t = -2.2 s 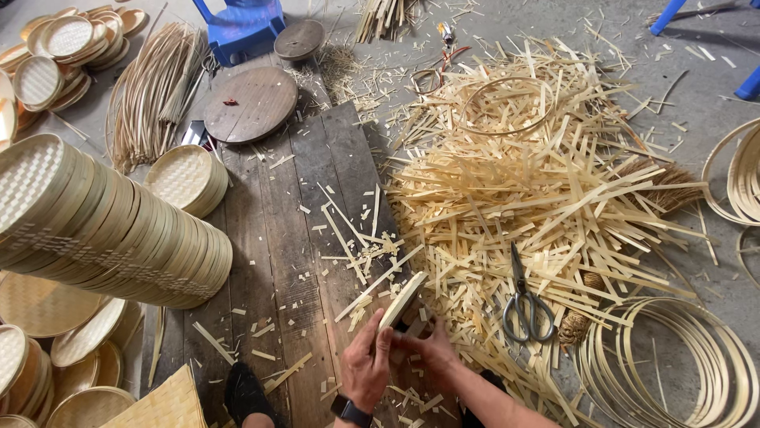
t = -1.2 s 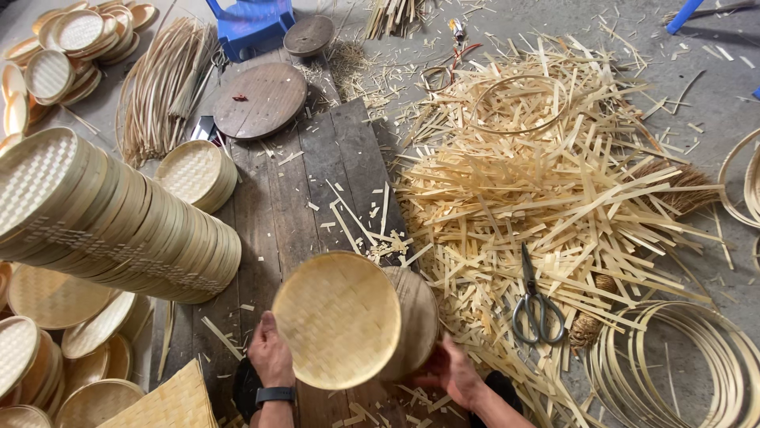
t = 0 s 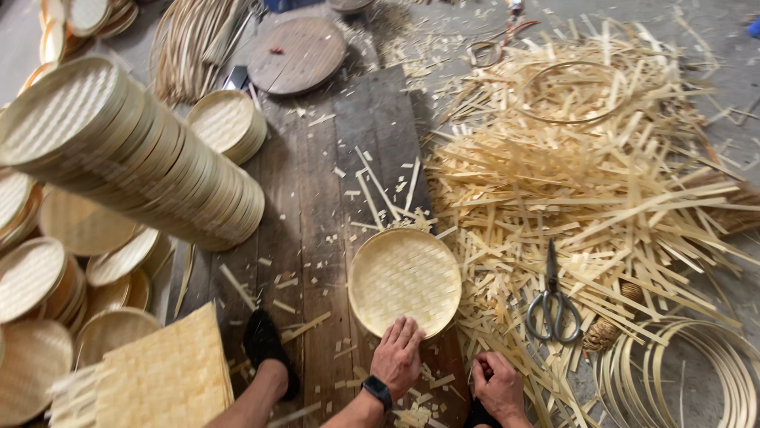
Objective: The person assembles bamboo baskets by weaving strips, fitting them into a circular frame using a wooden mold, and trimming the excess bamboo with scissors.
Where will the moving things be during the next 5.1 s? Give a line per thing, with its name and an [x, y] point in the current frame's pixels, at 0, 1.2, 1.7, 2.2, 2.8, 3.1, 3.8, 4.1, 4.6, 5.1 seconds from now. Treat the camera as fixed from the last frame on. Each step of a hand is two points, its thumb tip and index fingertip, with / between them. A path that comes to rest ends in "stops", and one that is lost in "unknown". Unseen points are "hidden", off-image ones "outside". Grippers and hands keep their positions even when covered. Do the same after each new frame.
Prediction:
round woven bamboo tray: [405, 285] [5, 121] [18, 118] [55, 113] stops
square woven bamboo mat: [154, 380] [154, 380] [154, 380] [154, 380] [130, 378] [162, 401] [163, 401] [158, 402] [128, 392] [405, 286]
left hand: [412, 346]/[420, 330] [6, 166]/[28, 148] [20, 174]/[41, 161] [176, 287]/[133, 260] [151, 400]/[148, 393] [214, 403]/[212, 400] [214, 404]/[213, 405] [208, 407]/[209, 410] [143, 419]/[139, 424] [362, 386]/[381, 366]

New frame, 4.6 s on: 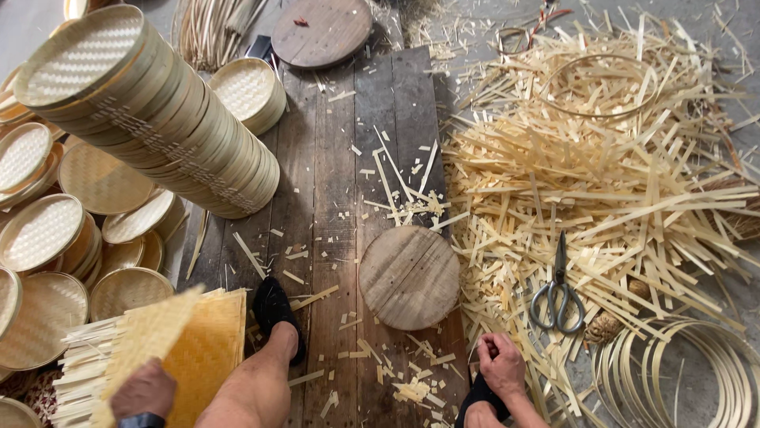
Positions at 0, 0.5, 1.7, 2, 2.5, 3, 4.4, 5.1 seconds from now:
square woven bamboo mat: [148, 342] [415, 263] [411, 296] [410, 293] [412, 296] [413, 298] [406, 289] [406, 289]
thin bamboo hoop: hidden hidden hidden hidden hidden hidden [709, 403] [546, 302]
left hand: [162, 368]/[158, 372] [369, 353]/[388, 337] [357, 302]/[348, 296] [360, 300]/[334, 283] [411, 368]/[411, 373] [412, 365]/[416, 369] [460, 409]/[451, 401] [423, 275]/[445, 273]
right hand: [481, 341]/[483, 341] [510, 302]/[480, 302] [458, 302]/[465, 306] [460, 302]/[468, 310] [461, 300]/[475, 317] [676, 391]/[707, 401] [655, 419]/[662, 410] [574, 411]/[564, 393]

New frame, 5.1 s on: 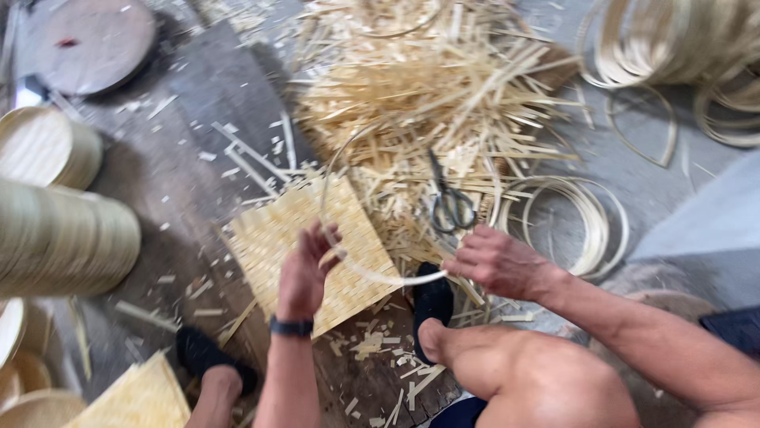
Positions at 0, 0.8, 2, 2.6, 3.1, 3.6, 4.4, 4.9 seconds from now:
thin bamboo hoop: [410, 200] [368, 321] [286, 236] [307, 253] [316, 262] [304, 249] [315, 254] [317, 251]
left hand: [299, 234]/[323, 221] [260, 249]/[286, 293] [200, 262]/[219, 280] [217, 265]/[232, 278] [229, 271]/[242, 283] [229, 280]/[244, 274] [267, 283]/[259, 277] [271, 279]/[261, 275]
right hand: [464, 272]/[451, 263] [291, 278]/[301, 277] [361, 177]/[346, 205] [350, 181]/[365, 208] [348, 185]/[368, 207] [354, 194]/[352, 214] [361, 225]/[360, 218] [361, 223]/[363, 219]

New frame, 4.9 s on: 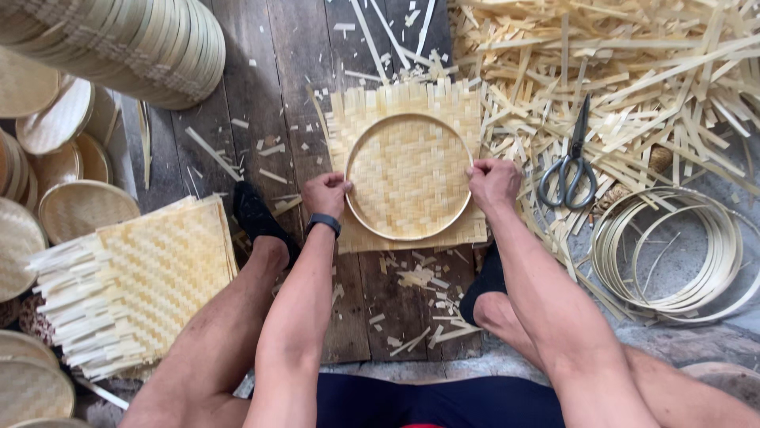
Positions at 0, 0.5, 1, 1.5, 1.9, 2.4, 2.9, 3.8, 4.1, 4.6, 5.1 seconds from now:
square woven bamboo mat: [407, 170] [407, 170] [407, 170] [407, 170] [417, 180] [415, 177] [415, 176] [408, 173] [410, 172] [411, 188] [407, 189]
thin bamboo hoop: [408, 177] [410, 182] [410, 189] [411, 195] [422, 196] [420, 195] [420, 193] [413, 190] [414, 189] [412, 191] [408, 192]
left hand: [349, 184]/[340, 175] [348, 191]/[341, 186] [352, 193]/[346, 189] [354, 188]/[348, 184] [407, 127]/[405, 121] [407, 120]/[405, 121] [408, 119]/[404, 117] [407, 119]/[404, 118] [407, 119]/[408, 111] [414, 115]/[402, 131] [410, 115]/[401, 132]
right hand: [472, 168]/[475, 164] [473, 175]/[477, 169] [468, 178]/[475, 171] [445, 200]/[457, 160] [401, 246]/[396, 214] [400, 239]/[394, 213] [402, 249]/[399, 206] [379, 245]/[389, 214] [390, 230]/[397, 212] [428, 124]/[430, 129] [447, 127]/[445, 157]

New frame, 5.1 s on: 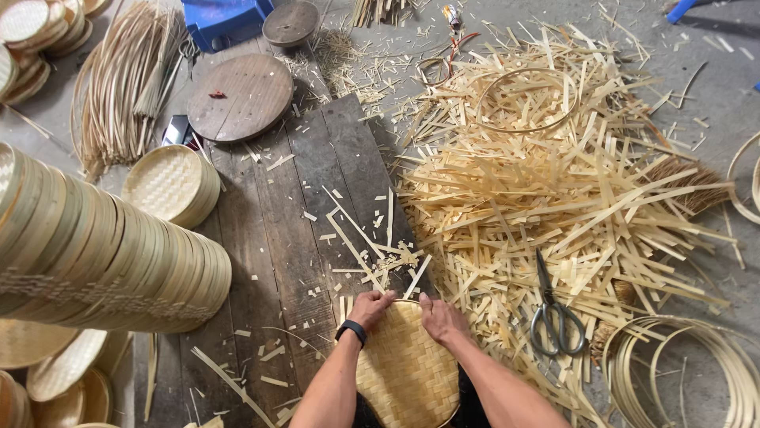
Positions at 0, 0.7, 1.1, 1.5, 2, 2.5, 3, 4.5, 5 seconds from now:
round wooden mold with handle: hidden hidden hidden [419, 364] [399, 391] [399, 362] [411, 365] [419, 368] [416, 371]
square woven bamboo mat: [404, 363] [406, 369] [392, 358] [410, 361] [389, 391] [390, 364] [413, 362] [416, 374] [411, 372]
thin bamboo hoop: [405, 366] [406, 370] [392, 361] [419, 367] [399, 394] [399, 364] [413, 367] [419, 370] [416, 372]
large dark metal scissors: [551, 307] [551, 307] [551, 307] [551, 307] [539, 311] [545, 348] [520, 360] [484, 338] [479, 340]
left hand: [393, 293]/[388, 307] [357, 313]/[357, 337] [374, 328]/[357, 320] [406, 396]/[409, 393] [416, 412]/[360, 364] [429, 400]/[396, 336] [420, 410]/[429, 343] [423, 415]/[427, 336] [450, 383]/[384, 341]
right hand: [426, 298]/[432, 324] [425, 295]/[433, 324] [484, 308]/[483, 303] [579, 322]/[590, 333] [533, 351]/[553, 332] [541, 388]/[546, 376] [513, 380]/[532, 372] [487, 345]/[507, 336] [503, 346]/[510, 336]

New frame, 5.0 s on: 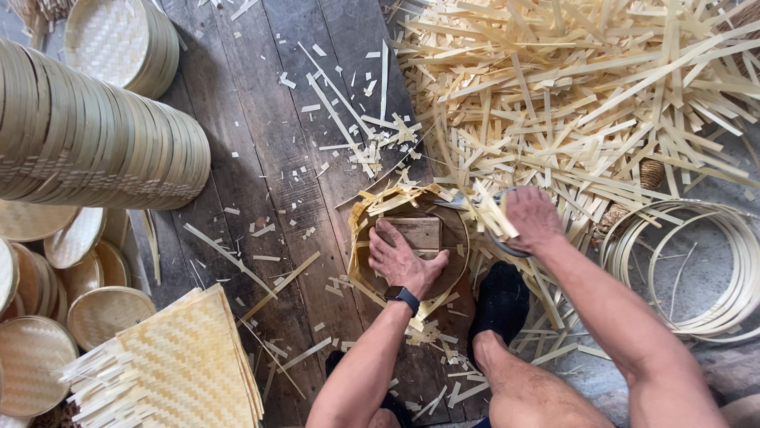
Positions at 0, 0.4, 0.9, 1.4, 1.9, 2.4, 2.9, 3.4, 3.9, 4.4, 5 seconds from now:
round wooden mold with handle: [412, 245] [411, 245] [412, 249] [414, 249] [415, 249] [412, 255] [410, 255] [406, 255] [405, 253] [404, 256] [395, 239]
thin bamboo hoop: [412, 246] [411, 246] [413, 249] [415, 249] [415, 249] [412, 255] [410, 255] [406, 255] [405, 253] [404, 256] [395, 239]
large dark metal scissors: [484, 212] [489, 217] [482, 205] [485, 214] [481, 203] [480, 214] [467, 213] [474, 210] [475, 209] [471, 197] [540, 271]
left hand: [447, 255]/[378, 216] [437, 274]/[393, 210] [423, 289]/[413, 213] [444, 260]/[381, 216] [434, 280]/[406, 208] [418, 295]/[426, 220] [440, 270]/[403, 215] [427, 286]/[419, 223] [426, 292]/[416, 219] [419, 296]/[420, 221] [430, 240]/[363, 206]
right hand: [511, 217]/[521, 207] [514, 204]/[522, 204] [497, 207]/[509, 198] [496, 207]/[506, 205] [496, 196]/[504, 202] [505, 212]/[514, 208] [499, 211]/[504, 210] [502, 207]/[509, 212] [504, 214]/[505, 210] [493, 206]/[508, 209] [539, 287]/[559, 284]

